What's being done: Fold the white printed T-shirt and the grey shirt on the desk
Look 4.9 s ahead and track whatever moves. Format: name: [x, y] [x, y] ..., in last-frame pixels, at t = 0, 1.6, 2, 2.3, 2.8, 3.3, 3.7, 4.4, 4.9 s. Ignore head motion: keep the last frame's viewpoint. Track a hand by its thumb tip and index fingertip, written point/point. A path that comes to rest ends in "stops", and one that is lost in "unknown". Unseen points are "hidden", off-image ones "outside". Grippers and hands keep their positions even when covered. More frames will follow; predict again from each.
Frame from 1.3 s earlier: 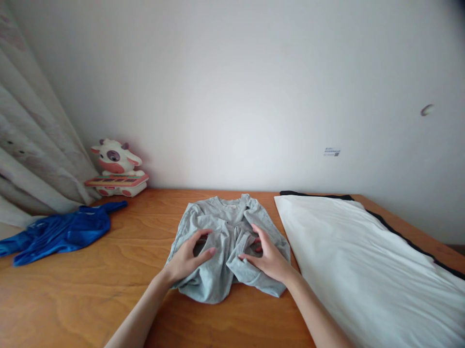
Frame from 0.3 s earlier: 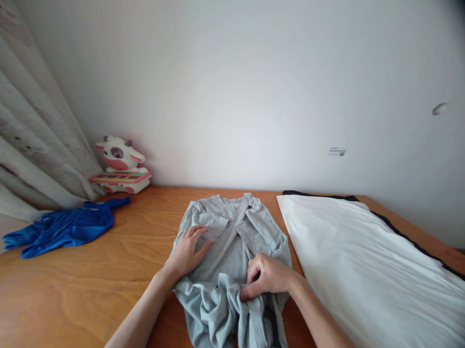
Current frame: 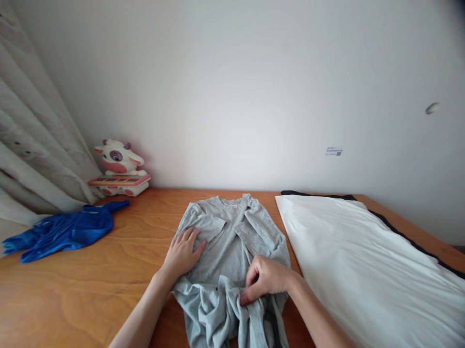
grey T-shirt: [230, 266] [220, 268] [220, 267] [223, 261] [224, 260] [223, 258] [217, 255] [221, 262] [219, 261]
left hand: [203, 241]/[200, 231] [170, 304]/[155, 312] [199, 228]/[197, 222] [203, 225]/[203, 217] [190, 214]/[194, 210] [205, 215]/[209, 212] [247, 238]/[246, 233] [245, 226]/[241, 225] [251, 238]/[257, 230]
right hand: [239, 306]/[250, 301] [235, 289]/[246, 302] [252, 221]/[253, 217] [269, 222]/[270, 220] [283, 221]/[285, 223] [284, 222]/[283, 220] [281, 224]/[279, 222] [301, 309]/[311, 327] [290, 306]/[281, 308]

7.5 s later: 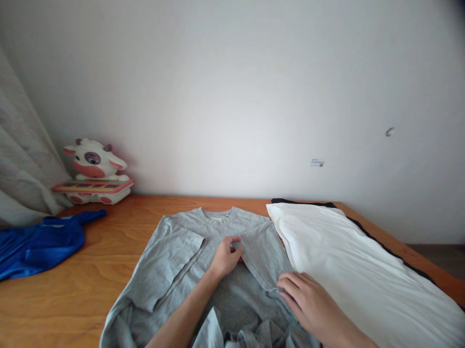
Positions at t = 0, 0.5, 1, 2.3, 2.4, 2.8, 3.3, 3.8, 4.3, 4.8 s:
left hand: [245, 248]/[242, 240] [242, 252]/[246, 243] [244, 257]/[248, 245] [202, 229]/[201, 223] [202, 225]/[202, 224] [191, 251]/[194, 246] [152, 302]/[172, 294] [182, 240]/[180, 226] [191, 236]/[183, 223] [193, 231]/[187, 219]
right hand: [283, 290]/[278, 296] [279, 273]/[272, 276] [252, 233]/[261, 224] [218, 237]/[217, 235] [212, 243]/[212, 238] [211, 245]/[206, 238] [211, 239]/[207, 239] [193, 256]/[194, 240] [213, 229]/[210, 225] [247, 227]/[255, 219]

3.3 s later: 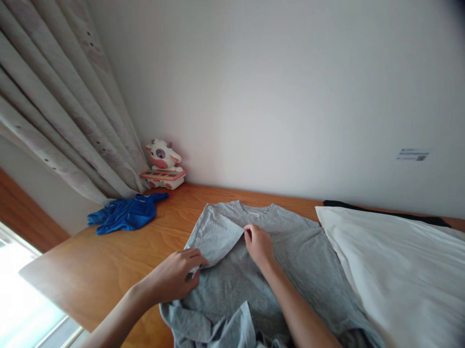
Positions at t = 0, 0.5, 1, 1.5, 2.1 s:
grey T-shirt: [254, 278] [258, 274] [255, 272] [253, 273] [251, 267]
left hand: [196, 273]/[210, 272] [221, 227]/[220, 214] [229, 225]/[222, 212] [231, 221]/[226, 209] [222, 232]/[222, 233]
right hand: [247, 232]/[244, 231] [230, 243]/[231, 229] [250, 223]/[246, 218] [287, 227]/[298, 220] [291, 226]/[293, 236]

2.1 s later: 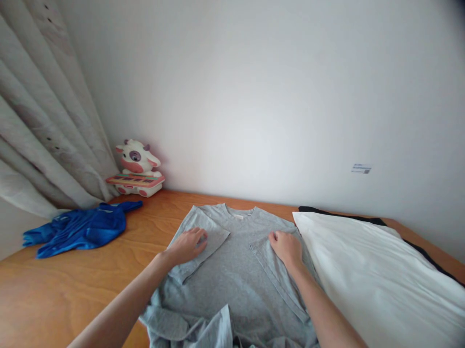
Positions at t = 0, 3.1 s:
grey T-shirt: [236, 278] [238, 308]
left hand: [206, 243]/[206, 244] [102, 315]/[107, 298]
right hand: [273, 232]/[275, 242] outside/[359, 327]

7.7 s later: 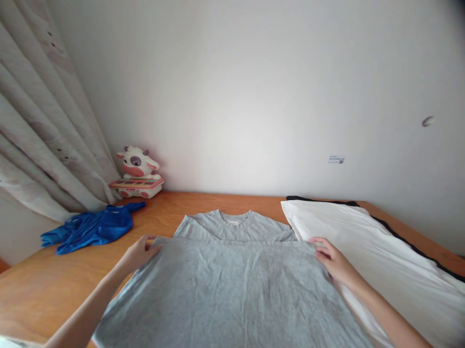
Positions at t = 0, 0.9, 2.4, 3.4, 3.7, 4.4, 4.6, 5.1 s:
grey T-shirt: [232, 282] [239, 262] [235, 260] stops
left hand: [163, 244]/[157, 240] [177, 211]/[180, 210] [208, 219]/[203, 212] [192, 207]/[194, 206] unknown
right hand: [312, 251]/[308, 244] [298, 224]/[293, 216] [265, 220]/[271, 214] [288, 220]/[282, 213] [288, 220]/[281, 213] [270, 214]/[268, 213] [265, 223]/[264, 222] [266, 223]/[264, 222]

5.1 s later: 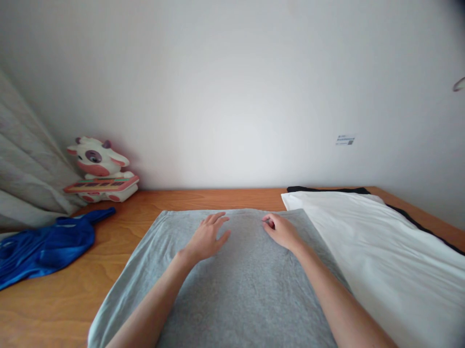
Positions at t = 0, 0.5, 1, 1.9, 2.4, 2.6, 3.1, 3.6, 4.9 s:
left hand: [227, 232]/[229, 220] [240, 244]/[240, 229] stops
right hand: [266, 224]/[263, 222] [263, 222]/[260, 219] [246, 231]/[244, 219] stops

